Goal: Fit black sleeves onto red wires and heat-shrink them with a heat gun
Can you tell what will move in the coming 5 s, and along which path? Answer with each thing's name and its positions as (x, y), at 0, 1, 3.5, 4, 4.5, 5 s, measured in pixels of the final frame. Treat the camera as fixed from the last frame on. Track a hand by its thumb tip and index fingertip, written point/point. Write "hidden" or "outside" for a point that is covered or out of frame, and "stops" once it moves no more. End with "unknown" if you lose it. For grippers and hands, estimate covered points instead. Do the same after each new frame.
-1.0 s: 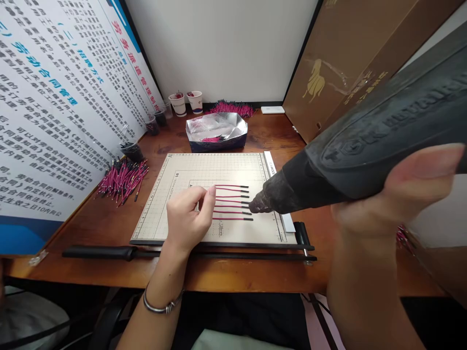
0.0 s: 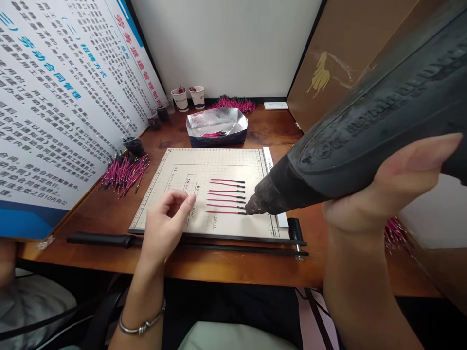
black heat gun: (396, 124) (385, 126) hidden (369, 122) (379, 113) (369, 116)
left hand: (194, 197)/(190, 205) (201, 205)/(198, 181) (205, 201)/(197, 182) (204, 196)/(196, 180) (219, 179)/(214, 164) (213, 182)/(205, 162)

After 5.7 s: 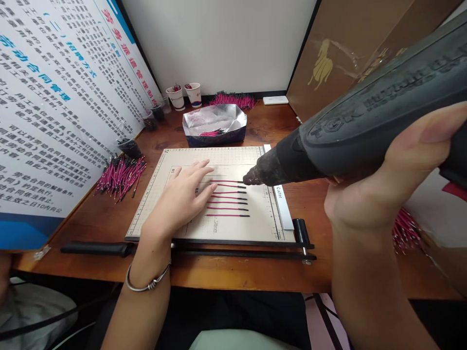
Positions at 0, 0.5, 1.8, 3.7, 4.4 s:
black heat gun: (390, 107) (396, 107) (391, 109) outside (440, 94)
left hand: (214, 184)/(215, 171) (221, 189)/(229, 185) (221, 184)/(224, 179) (211, 180)/(217, 180) (227, 205)/(225, 165)
right hand: (411, 114)/(372, 41) (403, 115)/(364, 66) (425, 103)/(378, 92) unknown

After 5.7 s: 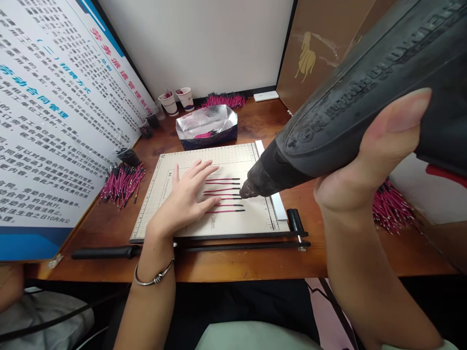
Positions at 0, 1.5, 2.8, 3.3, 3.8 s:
left hand: (218, 195)/(219, 170) (227, 203)/(218, 181) (216, 193)/(217, 184) (212, 193)/(214, 194) (220, 196)/(222, 187)

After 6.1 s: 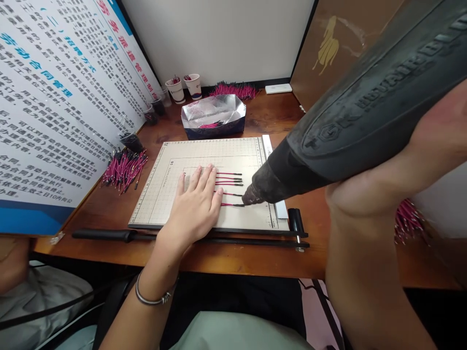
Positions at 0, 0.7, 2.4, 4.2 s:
black heat gun: hidden (393, 82) hidden (333, 77)

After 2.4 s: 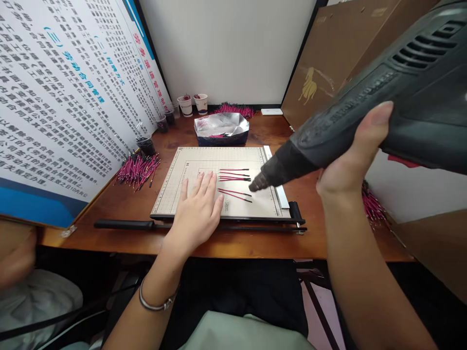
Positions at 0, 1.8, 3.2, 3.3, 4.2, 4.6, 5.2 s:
black heat gun: hidden (317, 108) (308, 141) stops
bunch of red wires with black sleeves: (233, 183) (232, 180) (233, 196) stops
left hand: (220, 193)/(215, 173) (303, 167)/(284, 172) (237, 198)/(234, 198) (236, 200)/(233, 197) (228, 190)/(230, 191) (230, 193)/(231, 193) (232, 191)/(231, 191)

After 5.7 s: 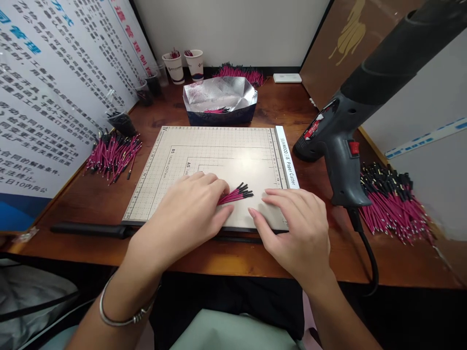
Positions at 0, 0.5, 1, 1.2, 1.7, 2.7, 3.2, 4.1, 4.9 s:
bunch of red wires with black sleeves: (232, 195) (235, 183) (223, 94) (221, 94) (216, 110) stops
small bunch of red wires: hidden hidden hidden hidden hidden (120, 155) (117, 147) (112, 132) (252, 174)
left hand: (231, 204)/(222, 201) (217, 180)/(215, 192) (212, 106)/(217, 107) (214, 100)/(218, 100) (210, 99)/(212, 96) (139, 160)/(121, 163) unknown

